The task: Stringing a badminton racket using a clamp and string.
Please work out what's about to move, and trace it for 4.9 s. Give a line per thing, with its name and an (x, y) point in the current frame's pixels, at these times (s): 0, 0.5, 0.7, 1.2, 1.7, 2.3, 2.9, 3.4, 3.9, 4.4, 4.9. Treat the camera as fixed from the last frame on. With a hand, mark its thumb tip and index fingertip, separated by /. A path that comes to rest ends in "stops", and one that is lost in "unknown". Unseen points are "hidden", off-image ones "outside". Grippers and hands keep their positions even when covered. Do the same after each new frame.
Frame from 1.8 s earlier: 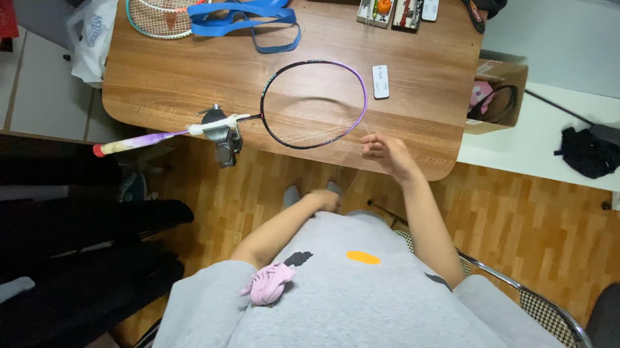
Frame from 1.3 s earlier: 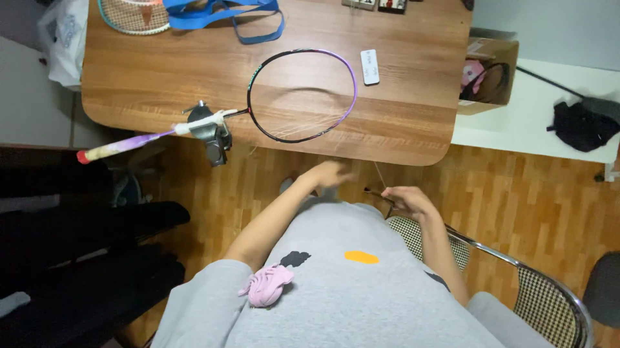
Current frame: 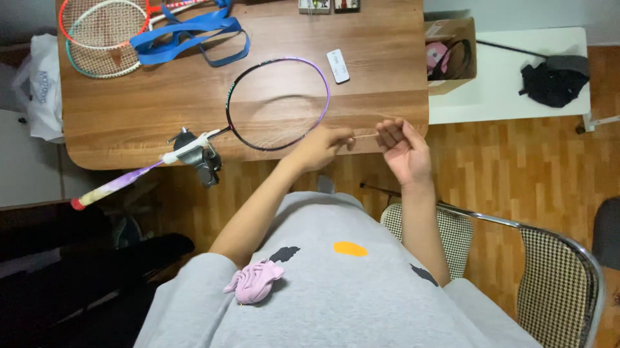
thin beige racket string: (364, 127) (367, 114) (370, 112) (382, 131) (387, 146) (366, 128) (402, 115) (307, 138) (290, 143) (292, 153) (284, 166)
left hand: (346, 144)/(349, 145) (330, 151)/(338, 150) (341, 154)/(339, 155) (362, 143)/(368, 154) (362, 116)/(368, 113) (369, 120)/(371, 120) (364, 181)/(374, 177) (274, 152)/(278, 153) (275, 150)/(279, 153) (294, 163)/(294, 168) (264, 206)/(267, 213)
right hand: (409, 125)/(401, 123) (403, 126)/(393, 125) (408, 135)/(401, 131) (413, 166)/(407, 162) (413, 174)/(404, 173) (383, 176)/(376, 172) (425, 137)/(434, 132) (424, 170)/(425, 169) (322, 156)/(326, 154) (301, 166)/(299, 159) (285, 138)/(282, 133)

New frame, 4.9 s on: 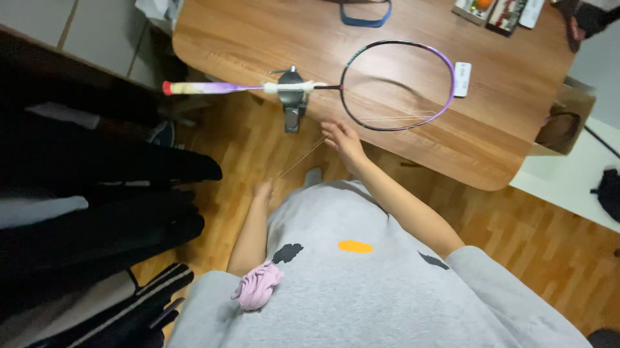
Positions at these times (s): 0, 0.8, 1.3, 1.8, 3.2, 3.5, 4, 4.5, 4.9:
thin beige racket string: (312, 150) (287, 142) (321, 148) (280, 157) (286, 133) (330, 137) (289, 130) (320, 149) (280, 143)
left hand: (272, 176)/(272, 184) (201, 161)/(204, 159) (300, 166)/(311, 160) (155, 191)/(162, 185) (229, 143)/(227, 138) (196, 169)/(201, 166) (217, 147)/(208, 143) (291, 167)/(300, 160) (169, 160)/(172, 159)
right hand: (330, 126)/(329, 120) (317, 137)/(306, 132) (281, 204)/(278, 207) (330, 140)/(327, 134) (317, 142)/(310, 136) (321, 158)/(314, 153) (315, 143)/(309, 139) (287, 201)/(284, 203) (329, 137)/(320, 129)

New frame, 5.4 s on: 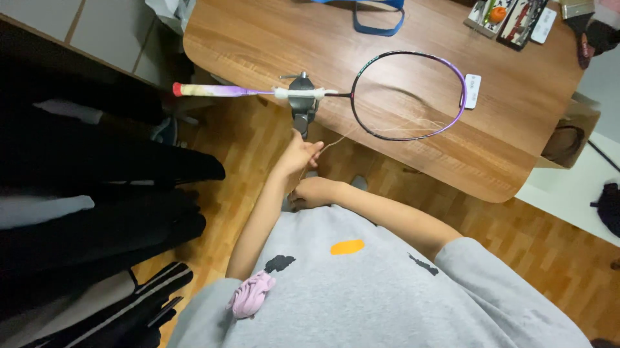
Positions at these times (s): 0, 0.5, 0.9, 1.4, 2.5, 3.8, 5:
thin beige racket string: (334, 143) (341, 143) (285, 135) (337, 144) (373, 132) (377, 133) (393, 134)
left hand: (320, 145)/(293, 131) (319, 147)/(328, 161) (160, 149)/(162, 151) (302, 155)/(312, 146) (298, 164)/(303, 163) (360, 130)/(358, 114) (335, 153)/(331, 136)
right hand: (295, 206)/(297, 206) (298, 196)/(292, 201) (346, 128)/(335, 122) (297, 192)/(293, 192) (359, 126)/(345, 121) (371, 147)/(372, 134) (464, 141)/(458, 133)

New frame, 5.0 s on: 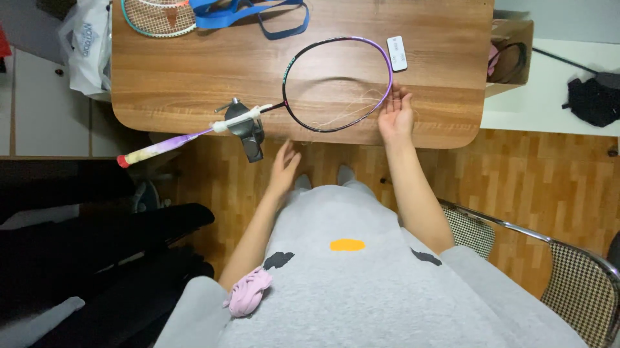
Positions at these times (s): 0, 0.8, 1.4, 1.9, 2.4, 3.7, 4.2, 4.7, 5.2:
thin beige racket string: (344, 116) (320, 122) (330, 124) (336, 124) (330, 129) (329, 124) (327, 126) (323, 130) (334, 123)
left hand: (298, 157)/(289, 142) (235, 187)/(234, 189) (259, 200)/(261, 197) (294, 152)/(298, 156) (280, 184)/(277, 182) (263, 181)/(259, 172) (279, 156)/(286, 157) (226, 201)/(232, 200) (297, 138)/(295, 131)
right hand: (412, 93)/(403, 89) (419, 93)/(412, 92) (418, 95)/(411, 94) (419, 95)/(411, 95) (415, 98)/(406, 97) (419, 99)/(411, 97) (419, 101)/(412, 99) (425, 103)/(416, 101) (382, 103)/(383, 102)

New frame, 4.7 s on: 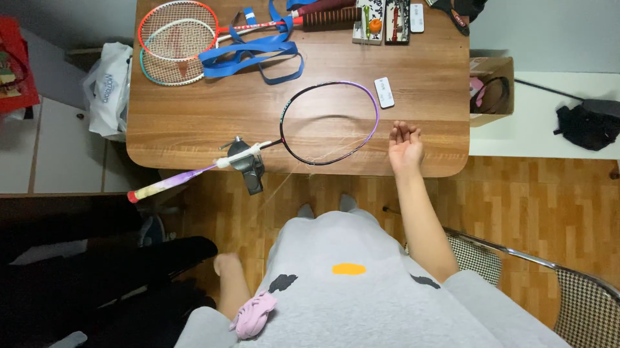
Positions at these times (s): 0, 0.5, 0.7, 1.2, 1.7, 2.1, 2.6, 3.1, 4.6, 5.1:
thin beige racket string: (325, 157) (334, 150) (334, 149) (334, 149) (328, 148) (330, 146) (370, 138) (395, 152) (391, 140) (380, 148)
left hand: (232, 227)/(238, 226) (300, 165)/(298, 159) (292, 170)/(296, 172) (280, 204)/(274, 203) (302, 166)/(307, 173) (299, 161)/(304, 165) (299, 161)/(301, 165) (300, 161)/(304, 164) (293, 158)/(285, 168) (291, 159)/(288, 169)
right hand: (420, 128)/(411, 127) (379, 130)/(380, 129) (369, 135)/(367, 138) (370, 134)/(368, 139) (361, 134)/(362, 137) (361, 133)/(362, 136) (438, 152)/(425, 152) (491, 193)/(474, 191) (475, 163)/(478, 162) (457, 159)/(459, 158)

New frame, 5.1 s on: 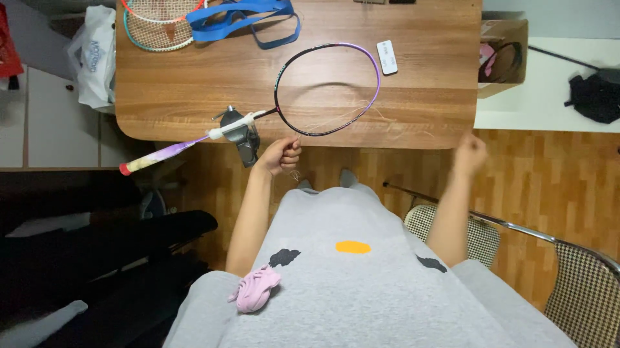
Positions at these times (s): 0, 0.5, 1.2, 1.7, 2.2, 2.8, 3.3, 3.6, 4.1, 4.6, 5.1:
thin beige racket string: (387, 124) (382, 109) (425, 118) (389, 138) (386, 111) (421, 126) (377, 116) (401, 117) (442, 142) (370, 121) (433, 130)
right hand: (467, 136)/(470, 134) (385, 106)/(380, 110) (562, 176)/(557, 178) (428, 128)/(434, 123) (417, 113)/(413, 118) (515, 157)/(517, 146) (380, 109)/(377, 109) (467, 121)/(465, 115) (554, 176)/(549, 169) (364, 111)/(366, 114) (611, 183)/outside

